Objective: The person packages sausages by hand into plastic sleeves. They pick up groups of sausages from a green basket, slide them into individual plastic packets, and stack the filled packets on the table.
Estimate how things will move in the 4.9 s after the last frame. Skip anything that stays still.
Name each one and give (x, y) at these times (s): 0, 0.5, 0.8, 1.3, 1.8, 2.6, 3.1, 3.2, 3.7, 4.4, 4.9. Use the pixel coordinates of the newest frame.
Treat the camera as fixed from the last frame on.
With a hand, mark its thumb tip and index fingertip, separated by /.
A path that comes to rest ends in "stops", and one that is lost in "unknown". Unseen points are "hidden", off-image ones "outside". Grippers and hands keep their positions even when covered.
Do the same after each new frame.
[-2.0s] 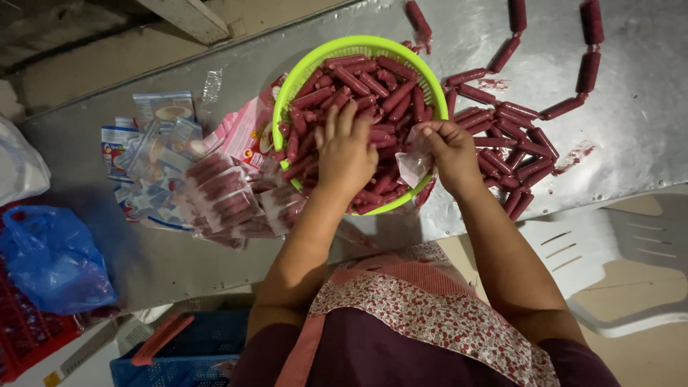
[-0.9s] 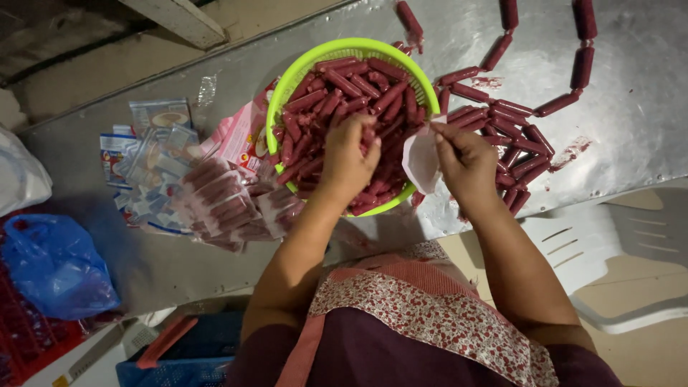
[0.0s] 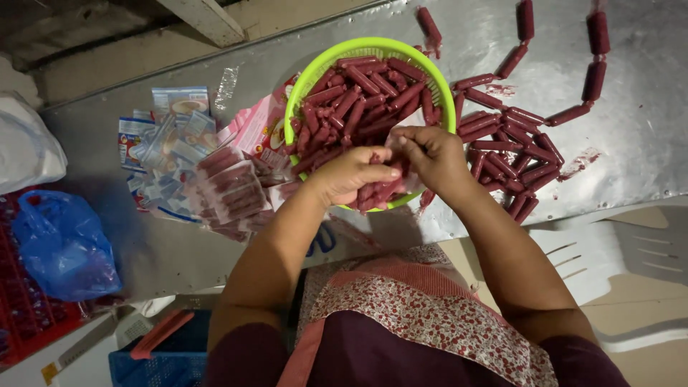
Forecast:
pink and clear plastic packet: (406, 151) (406, 160) (402, 156) (374, 156) (368, 162) (483, 154) (454, 155) (444, 153) (408, 173) (392, 180) (391, 179)
bunch of red sausages: (381, 178) (381, 168) (384, 161) (370, 173) (367, 174) (476, 168) (441, 167) (432, 167) (405, 187) (387, 195) (385, 195)
small bunch of red sausages: hidden hidden hidden hidden hidden (370, 124) (359, 130) (363, 143) (368, 161) (375, 168) (388, 165)
left hand: (401, 175)/(402, 158) (385, 178)/(385, 154) (396, 171)/(388, 146) (363, 172)/(369, 149) (348, 167)/(347, 141) (386, 148)/(387, 120) (369, 150)/(369, 133) (369, 166)/(373, 145) (379, 189)/(383, 150) (381, 182)/(368, 166) (377, 168)/(365, 159)
right hand: (395, 143)/(390, 137) (407, 136)/(401, 133) (396, 141)/(393, 137) (409, 169)/(416, 159) (435, 161)/(445, 112) (529, 146)/(466, 140) (490, 150)/(434, 141) (483, 147)/(421, 141) (449, 157)/(397, 155) (408, 184)/(386, 172) (393, 173)/(383, 158)

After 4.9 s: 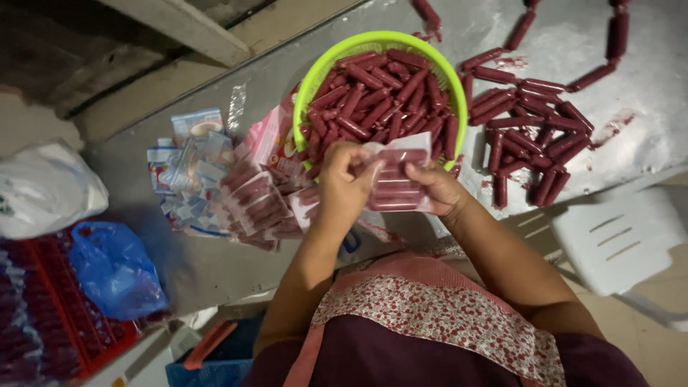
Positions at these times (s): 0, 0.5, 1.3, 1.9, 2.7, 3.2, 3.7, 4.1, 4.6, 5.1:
pink and clear plastic packet: (398, 174) (381, 199) (272, 206) stops
pink and clear plastic packet: hidden hidden hidden (272, 131) (349, 241) (380, 232) (443, 175) (480, 161) (481, 155) (469, 160)
bunch of red sausages: (396, 190) (387, 214) (281, 215) stops
small bunch of red sausages: (398, 159) (395, 181) (285, 192) hidden hidden hidden hidden hidden hidden hidden
left hand: (385, 165)/(370, 157) (370, 184)/(366, 194) (264, 198)/(251, 197) (265, 146)/(262, 145) (333, 225)/(334, 215) (377, 231)/(372, 226) (346, 172)/(317, 123) (355, 160)/(341, 120) (347, 157)/(345, 129) (345, 154)/(338, 128)
right hand: (402, 168)/(392, 154) (396, 191)/(384, 182) (393, 200)/(382, 186) (406, 210)/(399, 195) (348, 235)/(348, 229) (377, 215)/(386, 229) (467, 155)/(464, 151) (510, 145)/(513, 137) (502, 140)/(510, 137) (488, 141)/(490, 138)

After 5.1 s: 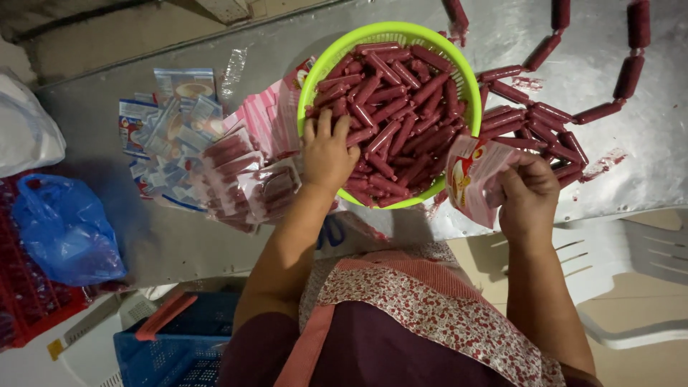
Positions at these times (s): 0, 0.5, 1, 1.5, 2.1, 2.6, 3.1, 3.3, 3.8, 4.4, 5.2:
pink and clear plastic packet: (479, 178) (479, 167) (477, 150) (407, 132) (387, 159) (384, 164) (385, 162) (385, 165) (390, 163) (412, 158) (382, 171)
bunch of red sausages: (338, 118) (340, 121) (335, 124) (336, 153) (353, 192) (355, 180) (364, 190) (367, 185) (382, 165) (410, 160) (386, 177)
single red sausage: hidden hidden hidden hidden hidden (316, 167) (316, 167) (316, 167) (319, 158) (321, 151) (364, 183)
left hand: (349, 147)/(346, 119) (350, 143)/(346, 116) (337, 136)/(333, 114) (337, 140)/(329, 139) (372, 179)/(360, 173) (373, 190)/(371, 155) (378, 210)/(372, 158) (379, 205)/(368, 157) (371, 169)/(360, 145) (321, 165)/(317, 149) (376, 180)/(380, 158)
right hand: (502, 163)/(505, 160) (506, 151)/(510, 144) (503, 133)/(507, 124) (411, 117)/(408, 120) (386, 126)/(381, 127) (375, 136)/(372, 132) (380, 140)/(374, 142) (385, 144)/(381, 141) (392, 141)/(387, 139) (427, 131)/(419, 125) (425, 142)/(428, 116)

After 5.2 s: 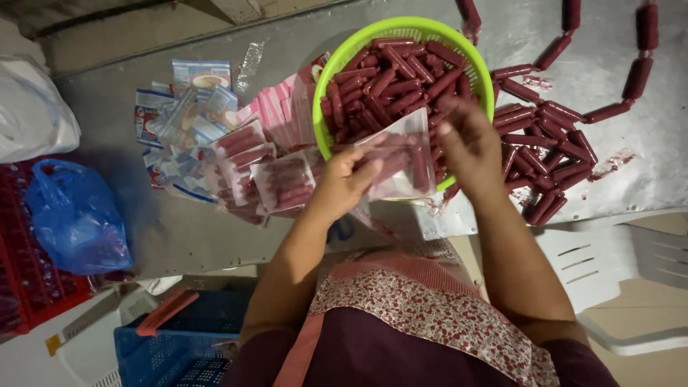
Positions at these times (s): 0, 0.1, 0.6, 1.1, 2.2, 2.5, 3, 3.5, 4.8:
pink and clear plastic packet: (396, 158) (396, 157) (384, 164) (379, 166) (395, 186) (397, 175) (378, 188) (195, 173) (206, 144)
bunch of red sausages: (400, 163) (400, 162) (386, 164) (377, 166) (396, 191) (396, 178) (377, 191) (195, 173) (206, 144)
left hand: (390, 166)/(394, 145) (380, 164)/(384, 142) (388, 191)/(375, 138) (373, 197)/(368, 144) (385, 176)/(385, 165) (353, 168)/(353, 149) (363, 173)/(361, 177) (179, 170)/(189, 178) (303, 122)/(290, 117)
right hand: (440, 127)/(443, 102) (432, 132)/(431, 113) (407, 161)/(391, 139) (421, 155)/(385, 159) (415, 165)/(394, 175) (396, 176)/(396, 158) (380, 183)/(376, 167) (406, 187)/(394, 170) (409, 199)/(401, 188)

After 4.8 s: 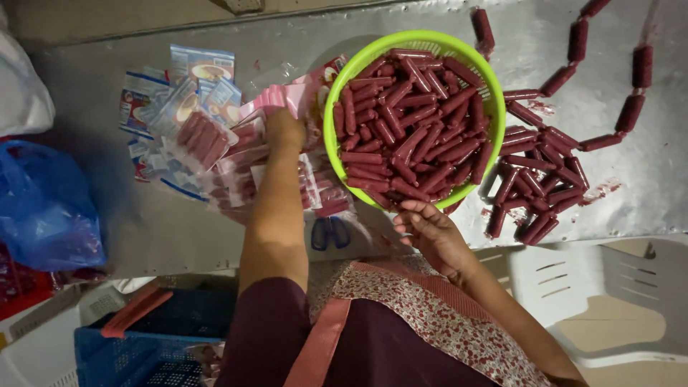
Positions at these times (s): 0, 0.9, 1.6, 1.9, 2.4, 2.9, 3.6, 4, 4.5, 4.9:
pink and clear plastic packet: (279, 100) (349, 227) (381, 222) (405, 195) (505, 175) (344, 265) (508, 194) (460, 164) (434, 169) (427, 180)
bunch of red sausages: hidden hidden hidden hidden hidden (354, 145) (352, 131) (349, 152) (403, 199) (405, 196)
left hand: (302, 125)/(288, 119) (331, 216)/(329, 218) (393, 239)/(385, 218) (398, 192)/(399, 190) (365, 189)/(377, 142) (360, 173)/(362, 137) (364, 144)/(352, 117) (346, 141)/(351, 118) (398, 187)/(421, 154) (415, 177)/(428, 168)
right hand: (413, 216)/(404, 203) (354, 221)/(347, 210) (378, 220)/(384, 217) (421, 186)/(420, 187) (541, 173)/(549, 171) (346, 335)/(351, 325) (530, 185)/(534, 173) (476, 157)/(479, 144) (442, 158)/(438, 149) (435, 164)/(431, 157)

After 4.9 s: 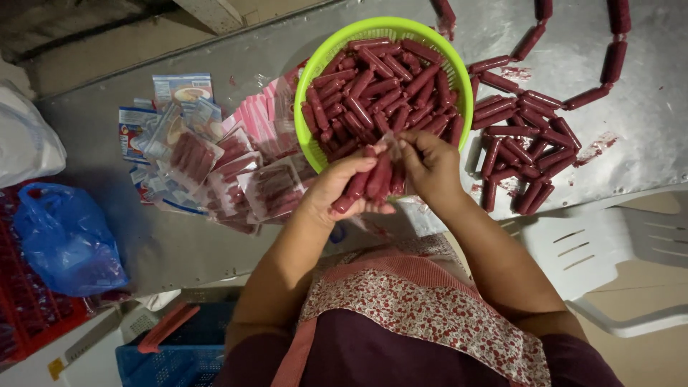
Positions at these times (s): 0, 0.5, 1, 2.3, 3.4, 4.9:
pink and clear plastic packet: (396, 161) (387, 158) (384, 155) (366, 159) (371, 163) (352, 174)
bunch of red sausages: (372, 180) (378, 176) (382, 168) (364, 160) (370, 163) (352, 172)
left hand: (376, 159)/(392, 149) (393, 173)/(383, 143) (383, 166)/(382, 140) (330, 159)/(336, 123) (351, 142)/(345, 115) (340, 156)/(332, 131)
right hand: (400, 144)/(395, 138) (389, 149)/(384, 142) (388, 148)/(383, 142) (394, 137)/(367, 141) (402, 140)/(360, 127) (363, 181)/(350, 151)

